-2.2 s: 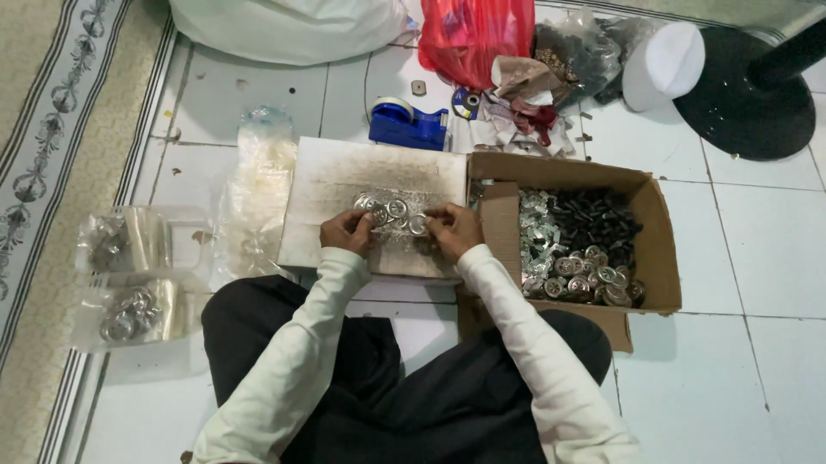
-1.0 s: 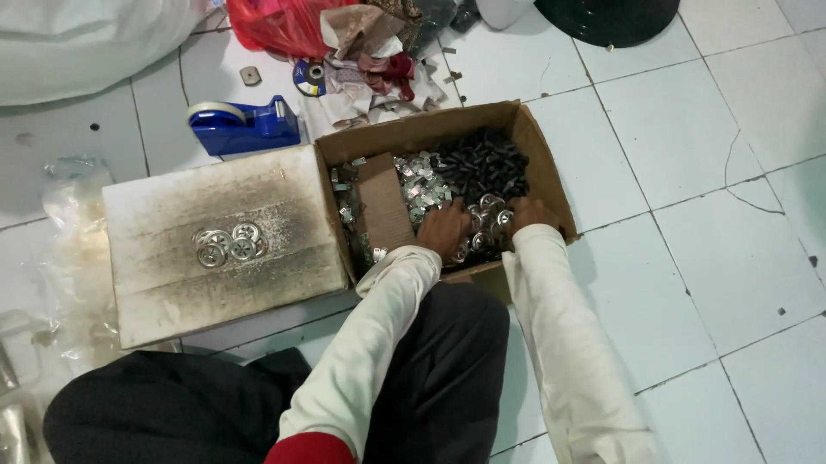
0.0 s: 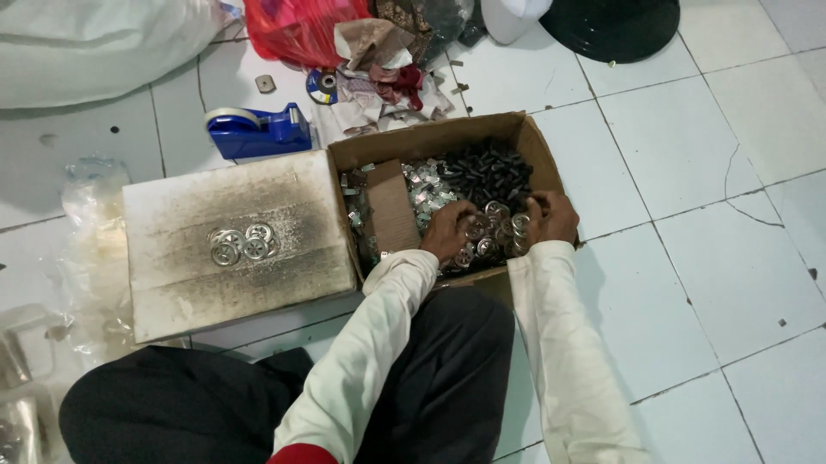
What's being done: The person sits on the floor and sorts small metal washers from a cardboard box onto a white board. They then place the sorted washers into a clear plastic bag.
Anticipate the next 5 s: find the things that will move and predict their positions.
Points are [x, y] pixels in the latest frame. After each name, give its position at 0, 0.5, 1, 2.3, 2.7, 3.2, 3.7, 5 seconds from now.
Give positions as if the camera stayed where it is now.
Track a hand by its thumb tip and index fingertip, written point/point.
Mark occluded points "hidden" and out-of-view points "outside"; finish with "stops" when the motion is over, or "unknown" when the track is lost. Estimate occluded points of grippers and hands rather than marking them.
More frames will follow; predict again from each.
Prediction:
round silver metal washer: [520, 224] [476, 191] [281, 244] [261, 254] stops
round silver metal washer: hidden [342, 231] [239, 251] [231, 254] [231, 254] [231, 254] [231, 254] hidden
round silver metal washer: hidden hidden hidden hidden hidden hidden [522, 216] [317, 234]
round silver metal washer: hidden hidden hidden hidden hidden hidden [474, 216] [225, 253]
left hand: [474, 218]/[477, 212] [336, 225]/[337, 221] [237, 251]/[233, 247] [469, 234]/[478, 222] [471, 232]/[475, 231] [479, 224]/[481, 222] [471, 212]/[470, 210] [227, 250]/[217, 240]
right hand: [531, 198]/[535, 195] [482, 189]/[491, 184] [290, 239]/[299, 228] [532, 226]/[532, 224] [535, 224]/[536, 229] [534, 215]/[540, 224] [533, 200]/[538, 197] [310, 240]/[313, 227]

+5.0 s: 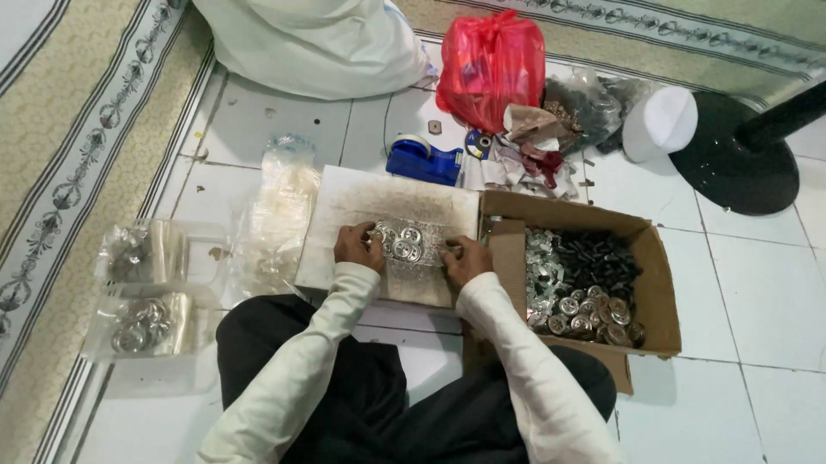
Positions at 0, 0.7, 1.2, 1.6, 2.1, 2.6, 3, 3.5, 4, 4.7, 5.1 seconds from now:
round silver metal washer: hidden hidden hidden hidden [631, 309] [617, 271] [493, 256] [488, 254] hidden hidden hidden
round silver metal washer: hidden hidden hidden hidden [579, 297] [565, 274] [444, 242] [420, 253] stops
left hand: [378, 236]/[373, 225] [564, 292]/[563, 287] [570, 307]/[578, 301] [577, 307]/[583, 302] [585, 299]/[584, 295] [559, 275]/[561, 270] [439, 240]/[435, 237] [413, 235]/[411, 224] [561, 305]/[561, 302] [591, 298]/[595, 297] [587, 302]/[583, 302]
right hand: [444, 253]/[447, 243] [641, 302]/[639, 297] [635, 313]/[633, 313] [635, 300]/[640, 309] [638, 289]/[642, 287] [622, 273]/[624, 271] [503, 263]/[504, 255] [492, 259]/[491, 253] [649, 314]/[648, 313] [640, 310]/[640, 315] [635, 298]/[637, 295]

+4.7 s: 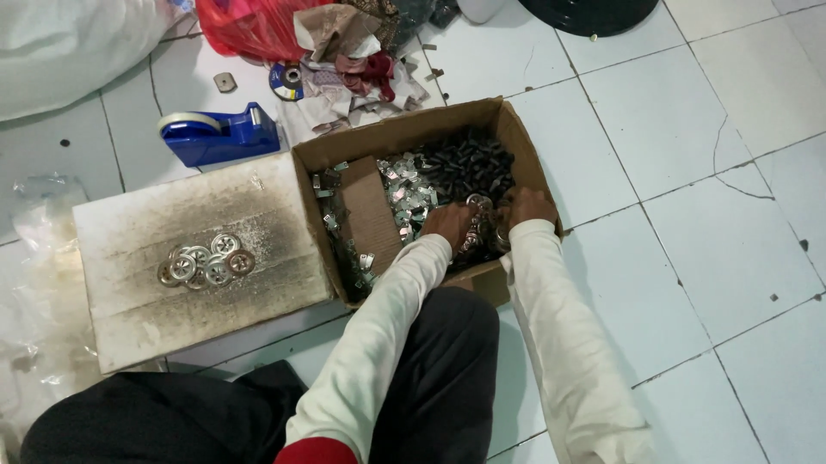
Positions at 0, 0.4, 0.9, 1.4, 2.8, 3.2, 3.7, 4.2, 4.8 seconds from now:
round silver metal washer: hidden hidden [508, 206] [511, 182] hidden hidden hidden hidden hidden
round silver metal washer: hidden hidden hidden hidden hidden hidden hidden [515, 186] [327, 231]
round silver metal washer: hidden hidden hidden hidden hidden hidden hidden [454, 206] [271, 241]
left hand: [464, 219]/[469, 214] [464, 223]/[462, 223] [470, 228]/[476, 214] [467, 209]/[471, 205] [279, 244]/[280, 234] [449, 228]/[452, 218] [468, 214]/[474, 210] [454, 199]/[456, 197] [265, 246]/[264, 240]
right hand: [517, 208]/[518, 214] [509, 198]/[512, 192] [508, 200]/[509, 197] [514, 180]/[520, 173] [382, 201]/[378, 187] [509, 201]/[507, 192] [507, 210]/[507, 208] [508, 179]/[512, 173] [326, 233]/[340, 222]

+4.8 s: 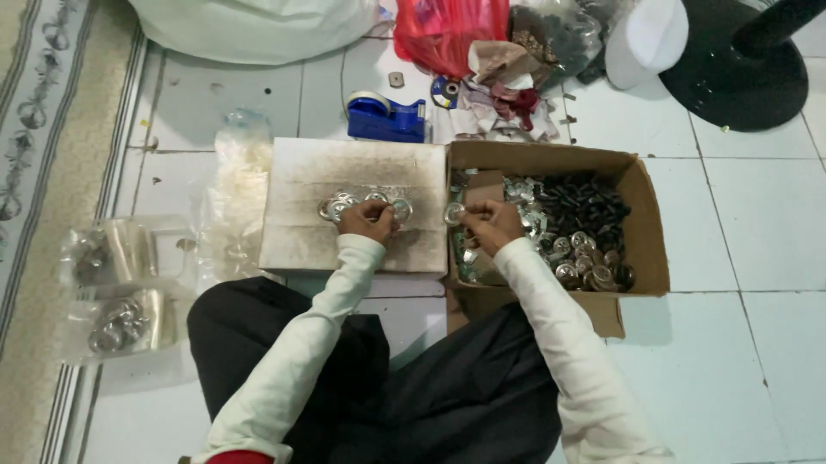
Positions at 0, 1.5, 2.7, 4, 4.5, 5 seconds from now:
small clear plastic bag: hidden [244, 207] [238, 211] [272, 252] [286, 246] [289, 229]
left hand: [396, 211]/[395, 207] [241, 226]/[233, 227] [214, 205]/[220, 193] [274, 214]/[273, 208] [278, 210]/[274, 201] [283, 199]/[284, 180]
right hand: [456, 214]/[465, 211] [260, 222]/[256, 196] [242, 174]/[238, 144] [253, 261]/[264, 243] [286, 226]/[293, 198] [282, 222]/[270, 208]

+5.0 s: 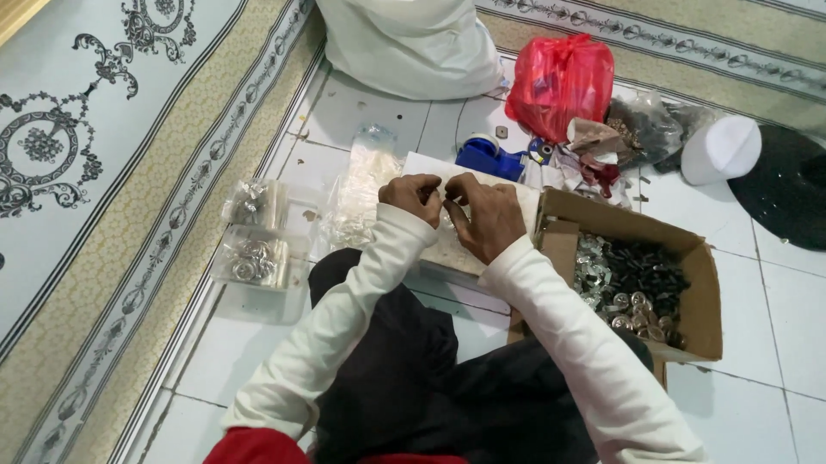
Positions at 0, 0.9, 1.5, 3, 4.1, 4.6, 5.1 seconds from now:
small clear plastic bag: [441, 213] [451, 189] [455, 202] [445, 211] stops
left hand: [435, 192]/[439, 179] [438, 170]/[441, 160] [449, 175]/[455, 164] [441, 190]/[441, 190] [436, 194]/[436, 191] stops
right hand: [449, 203]/[450, 190] [470, 187]/[461, 158] [461, 193]/[456, 186] [471, 244]/[474, 224] [477, 244]/[473, 224] [480, 239]/[479, 223] [482, 245]/[472, 232]

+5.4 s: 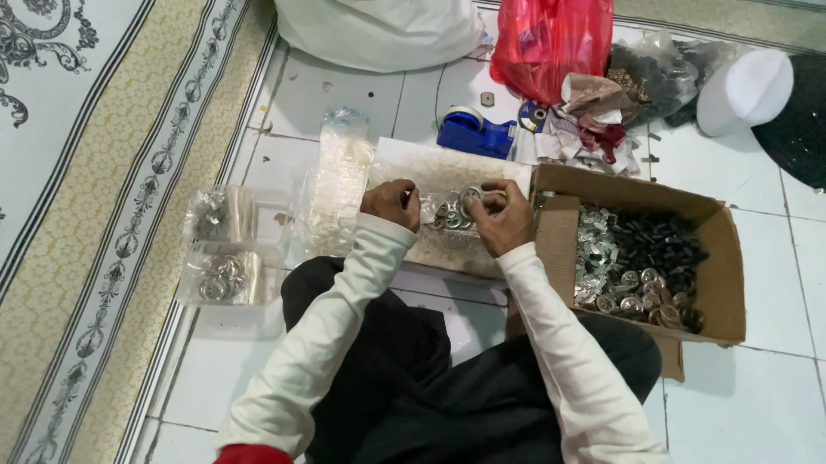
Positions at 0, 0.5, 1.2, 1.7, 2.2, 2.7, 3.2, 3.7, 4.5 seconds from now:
small stack of silver washers: [472, 200] [437, 195] hidden hidden hidden hidden hidden hidden hidden
small stack of silver washers: hidden hidden hidden [458, 213] [470, 213] [475, 215] [474, 220] [420, 199] hidden
left hand: [416, 191]/[415, 190] [423, 184]/[424, 183] [403, 182]/[401, 182] [402, 187]/[401, 185] [402, 190]/[401, 188] [400, 190]/[400, 189] [405, 191]/[403, 189] [409, 191]/[409, 189] [394, 190]/[395, 190]
right hand: [469, 200]/[484, 186] [430, 197]/[441, 186] [465, 182]/[446, 168] [454, 223]/[459, 199] [463, 224]/[470, 204] [462, 224]/[470, 210] [480, 224]/[471, 217] [418, 203]/[427, 196] [441, 210]/[448, 198]

